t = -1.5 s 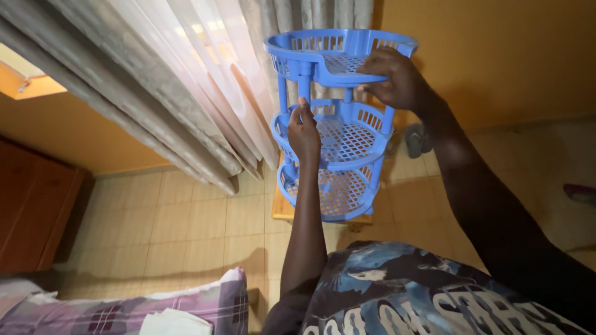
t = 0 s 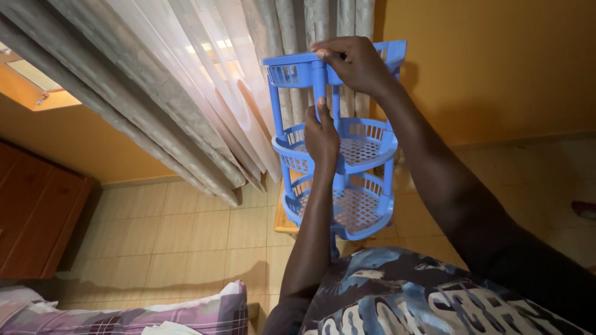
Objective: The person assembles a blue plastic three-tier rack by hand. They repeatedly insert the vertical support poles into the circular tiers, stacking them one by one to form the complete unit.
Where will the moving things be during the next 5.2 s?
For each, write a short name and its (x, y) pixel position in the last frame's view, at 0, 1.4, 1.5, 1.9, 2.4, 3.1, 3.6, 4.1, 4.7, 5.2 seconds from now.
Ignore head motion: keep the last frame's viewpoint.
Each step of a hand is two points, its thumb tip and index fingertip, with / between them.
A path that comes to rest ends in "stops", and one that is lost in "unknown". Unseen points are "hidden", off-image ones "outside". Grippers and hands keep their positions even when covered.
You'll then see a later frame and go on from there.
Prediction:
blue plastic basket tier: (331, 65) (299, 50) (298, 46) (308, 44) (318, 45) (327, 61) (333, 58) (330, 62) (319, 67) (312, 46)
blue plastic tiered rack with poles: (335, 163) (317, 148) (319, 144) (328, 139) (338, 144) (348, 151) (347, 151) (344, 152) (327, 157) (324, 140)
left hand: (321, 99)/(327, 111) (261, 88)/(277, 104) (255, 87)/(273, 102) (268, 86)/(262, 97) (347, 72)/(356, 78) (350, 88)/(360, 95) (353, 87)/(363, 95) (349, 87)/(359, 95) (328, 84)/(337, 96) (294, 81)/(308, 91)
right hand: (319, 52)/(316, 46) (356, 93)/(355, 100) (355, 93)/(352, 105) (350, 89)/(354, 106) (348, 102)/(351, 91) (335, 50)/(334, 36) (347, 42)/(346, 38) (346, 42)/(341, 41) (330, 42)/(322, 49) (396, 60)/(400, 60)

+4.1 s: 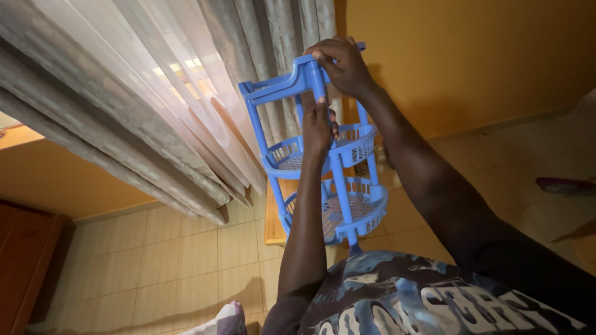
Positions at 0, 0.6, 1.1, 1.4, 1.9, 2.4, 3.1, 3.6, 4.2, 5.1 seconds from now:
blue plastic basket tier: (300, 76) (289, 82) (281, 62) (289, 61) (308, 58) (300, 72) (302, 70) (307, 71) (293, 70) (284, 59)
blue plastic tiered rack with poles: (323, 162) (307, 168) (303, 152) (311, 151) (326, 152) (325, 161) (327, 164) (328, 162) (320, 161) (306, 147)
left hand: (321, 98)/(331, 106) (301, 97)/(311, 108) (267, 97)/(282, 105) (255, 100)/(275, 106) (278, 95)/(262, 96) (330, 84)/(336, 100) (319, 90)/(329, 100) (316, 83)/(327, 94) (306, 80)/(317, 90) (246, 95)/(268, 101)
right hand: (313, 57)/(309, 56) (298, 58)/(291, 65) (363, 70)/(367, 69) (355, 96)/(349, 105) (350, 93)/(356, 110) (330, 122)/(335, 119) (315, 56)/(312, 49) (317, 57)/(311, 47) (311, 54)/(298, 52) (342, 103)/(344, 108)

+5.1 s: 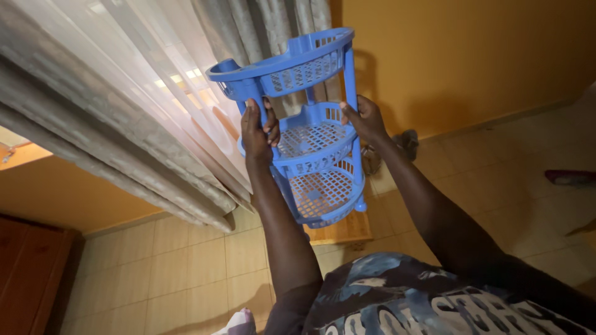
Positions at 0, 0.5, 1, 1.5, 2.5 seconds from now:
blue plastic basket tier: (283, 65) (305, 64) (283, 73) (295, 73) (289, 81)
blue plastic tiered rack with poles: (307, 151) (326, 151) (322, 155) (316, 160) (310, 155)
left hand: (247, 101)/(268, 107) (270, 101)/(253, 111) (305, 82)/(315, 89) (291, 91)/(307, 105) (308, 102)/(310, 115)
right hand: (342, 107)/(344, 112) (345, 107)/(351, 109) (345, 96)/(341, 97) (301, 61)/(288, 54) (312, 98)/(302, 63)

